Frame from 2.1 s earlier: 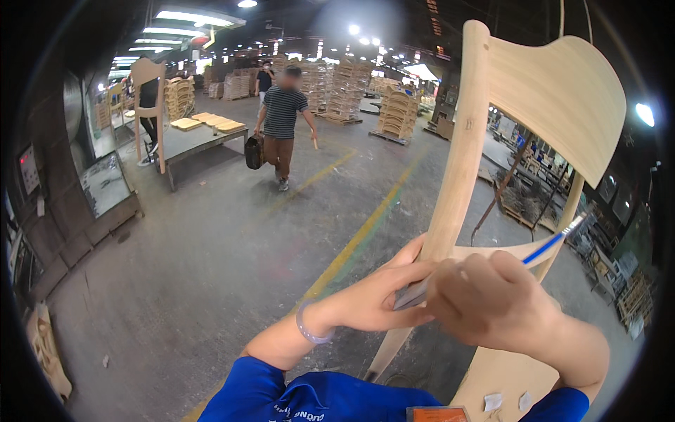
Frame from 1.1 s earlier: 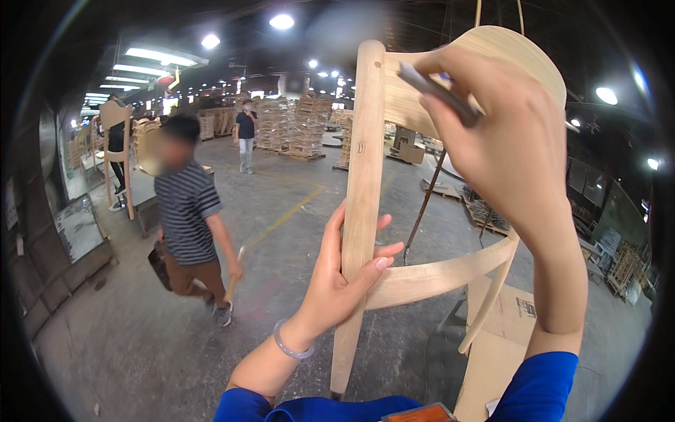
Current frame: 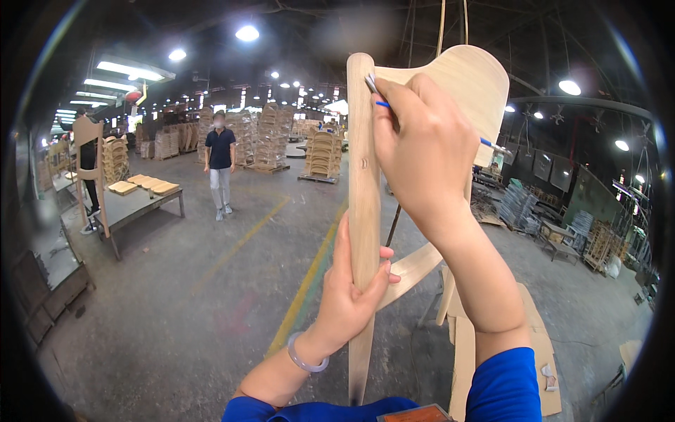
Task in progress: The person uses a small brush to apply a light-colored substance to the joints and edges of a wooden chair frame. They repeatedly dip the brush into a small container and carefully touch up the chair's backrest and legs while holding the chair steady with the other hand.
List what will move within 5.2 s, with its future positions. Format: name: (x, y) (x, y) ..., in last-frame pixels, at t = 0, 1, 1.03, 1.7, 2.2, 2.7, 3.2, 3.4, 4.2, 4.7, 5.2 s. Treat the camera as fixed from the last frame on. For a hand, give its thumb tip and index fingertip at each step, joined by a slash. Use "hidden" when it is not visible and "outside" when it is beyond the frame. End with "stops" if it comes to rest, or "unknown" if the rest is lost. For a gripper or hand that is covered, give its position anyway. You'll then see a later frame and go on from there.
wooden chair back frame: (427, 179) (416, 166) (415, 164) (404, 162) (382, 160) (362, 153) (411, 207) hidden hidden hidden hidden
small blue paintbrush: (443, 127) (420, 134) (418, 130) (403, 112) (419, 206) (411, 355) outside hidden hidden hidden hidden
gray touch-up markers: (374, 88) (352, 91) (350, 89) (333, 75) (309, 197) (359, 354) outside outside hidden hidden hidden
left hand: (387, 267)/(351, 209) (370, 262)/(335, 209) (369, 262)/(335, 208) (357, 259)/(327, 206) (339, 253)/(301, 203) (319, 356)/(301, 322) (444, 410)/(464, 406) outside unknown
right hand: (384, 113)/(384, 93) (359, 111)/(359, 92) (359, 106)/(358, 90) (344, 103)/(344, 91) (328, 209)/(329, 193) (354, 357)/(364, 351) outside unknown

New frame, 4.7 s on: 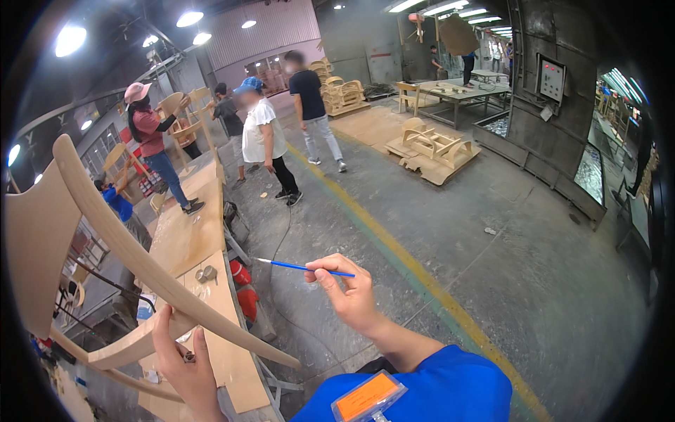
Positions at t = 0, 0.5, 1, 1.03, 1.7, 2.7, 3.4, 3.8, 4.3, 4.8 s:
wooden chair back frame: (74, 274) (71, 279) (67, 300) (67, 302) (66, 328) (67, 335) (66, 341) (65, 345) (65, 350) (65, 354)
small blue paintbrush: (304, 268) (211, 208) (138, 160) (135, 163) (112, 185) (107, 186) (100, 188) (97, 194) (93, 195) (90, 196)
gray touch-up markers: (188, 356) (168, 319) (144, 343) (144, 344) (139, 351) (139, 355) (139, 363) (139, 367) stops
left hand: (192, 331)/(166, 308) (183, 302)/(164, 290) (179, 291)/(155, 282) (179, 292)/(154, 283) (164, 300)/(140, 294) (162, 302)/(139, 297) (162, 308)/(139, 306) (161, 313)/(137, 310) stops
right hand: (318, 271)/(310, 265) (239, 216)/(229, 205) (170, 157)/(164, 150) (167, 159)/(160, 153) (131, 177)/(128, 173) (126, 173)/(120, 173) (119, 174)/(114, 175) (115, 180)/(109, 181) (111, 180)/(105, 181) (109, 181)/(103, 182)

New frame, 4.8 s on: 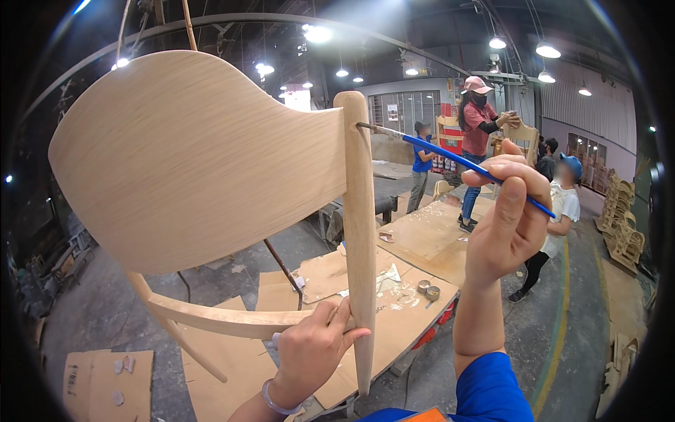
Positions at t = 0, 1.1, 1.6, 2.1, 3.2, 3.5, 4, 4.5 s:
wooden chair back frame: (221, 220) (198, 228) (188, 234) (180, 236) (170, 237) (167, 239) (162, 241) (151, 245)
small blue paintbrush: (460, 160) (410, 159) (396, 163) (393, 157) (373, 152) (368, 150) (361, 151) (332, 155)
gray touch-up markers: (277, 341) (258, 342) (251, 345) (247, 350) (242, 352) (240, 352) (237, 353) (225, 354)
left hand: (368, 335)/(346, 303) (343, 331)/(318, 306) (336, 331)/(311, 305) (334, 336)/(309, 309) (326, 332)/(299, 311) (326, 331)/(296, 310) (320, 329)/(292, 310) (306, 331)/(278, 311)
right hand: (515, 182)/(499, 168) (463, 172)/(448, 161) (449, 173)/(434, 162) (448, 168)/(432, 156) (423, 157)/(409, 150) (413, 155)/(399, 148) (406, 155)/(392, 149) (376, 159)/(362, 150)

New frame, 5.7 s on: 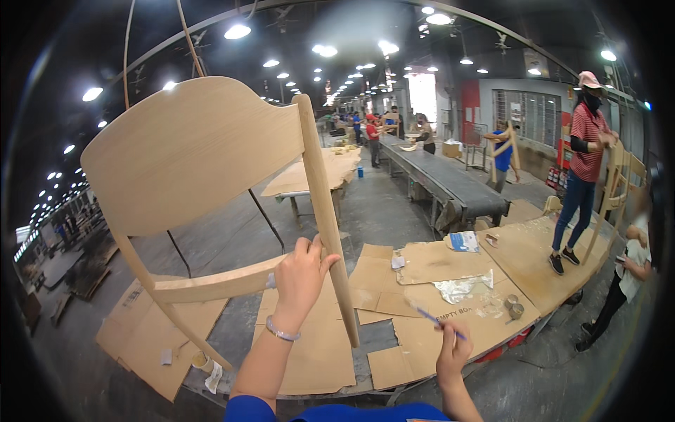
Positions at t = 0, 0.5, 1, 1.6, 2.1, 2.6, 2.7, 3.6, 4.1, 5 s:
wooden chair back frame: (211, 200) (171, 212) (158, 225) (155, 231) (142, 282) (133, 282) (130, 281) (119, 285) (105, 246) (101, 249)
small blue paintbrush: (436, 321) (449, 360) (395, 390) (182, 397) hidden hidden hidden (232, 378) (200, 380) (41, 238)
gray touch-up markers: (272, 281) (239, 270) (97, 354) (117, 350) (110, 365) (113, 352) (112, 352) (101, 357) (110, 364) (116, 383)
left hand: (339, 259)/(319, 241) (290, 240)/(273, 228) (95, 330)/(90, 324) (125, 342)/(121, 327) (120, 351)/(111, 338) (123, 336)/(113, 329) (122, 336)/(111, 329) (109, 340)/(99, 335) (115, 349)/(106, 340) (124, 371)/(112, 353)
right hand: (447, 326)/(443, 326) (462, 358)/(456, 360) (411, 380)/(404, 385) (183, 390)/(185, 390) (218, 354)/(223, 356) (199, 344)/(205, 347) (199, 343)/(205, 347) (234, 371)/(234, 375) (194, 358)/(200, 366) (49, 231)/(45, 227)

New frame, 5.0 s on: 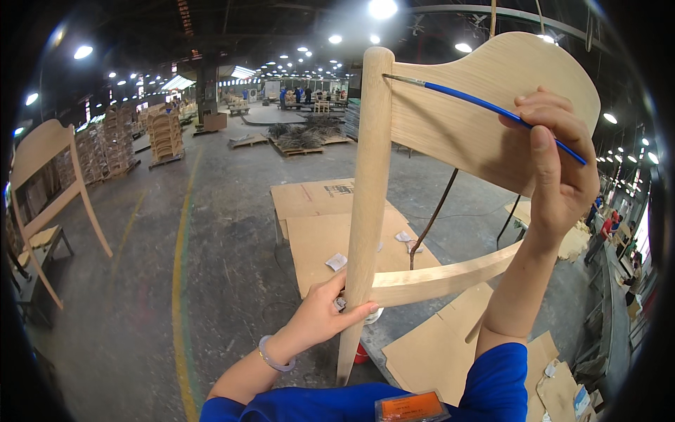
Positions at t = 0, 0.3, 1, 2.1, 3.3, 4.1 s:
wooden chair back frame: (464, 174) (460, 171) (444, 165) (436, 158) (421, 151) (410, 147)
small blue paintbrush: (488, 107) (492, 107) (470, 100) (459, 104) (439, 98) (425, 97)
gray touch-up markers: (340, 304) (337, 307) (329, 304) (332, 297) (326, 291) (322, 285)
left hand: (376, 307)/(368, 271) (375, 310)/(365, 274) (367, 306)/(356, 277) (367, 298)/(354, 269) (361, 290)/(346, 265) (355, 283)/(338, 258)
right hand: (536, 129)/(530, 115) (548, 130)/(539, 116) (525, 124)/(516, 111) (508, 123)/(499, 110) (486, 112)/(478, 101) (471, 109)/(463, 99)

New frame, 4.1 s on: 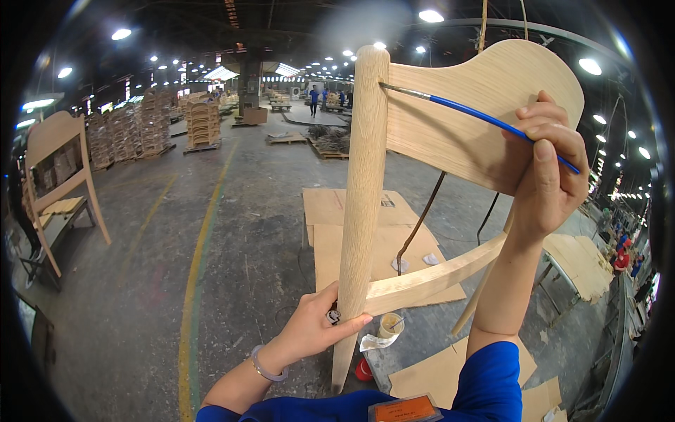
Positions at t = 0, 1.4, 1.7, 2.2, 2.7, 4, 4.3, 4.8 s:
wooden chair back frame: (454, 172) (435, 160) (432, 158) (426, 155) (420, 151) (400, 144) (394, 138) (364, 133)
small blue paintbrush: (483, 116) (458, 104) (455, 102) (451, 98) (446, 96) (419, 96) (445, 95) (373, 240)
gray touch-up markers: (333, 315) (332, 299) (330, 300) (328, 299) (326, 295) (319, 278) (309, 249) (287, 203)
left hand: (369, 320)/(356, 287) (367, 302)/(355, 276) (364, 303)/(353, 277) (363, 301)/(349, 274) (361, 295)/(347, 269) (351, 277)/(339, 256) (336, 246)/(326, 222) (307, 206)/(305, 192)
right hand: (537, 140)/(529, 125) (506, 119)/(497, 109) (503, 115)/(494, 106) (499, 112)/(491, 102) (490, 109)/(483, 100) (463, 106)/(454, 97) (496, 146)/(485, 127) (405, 273)/(391, 258)

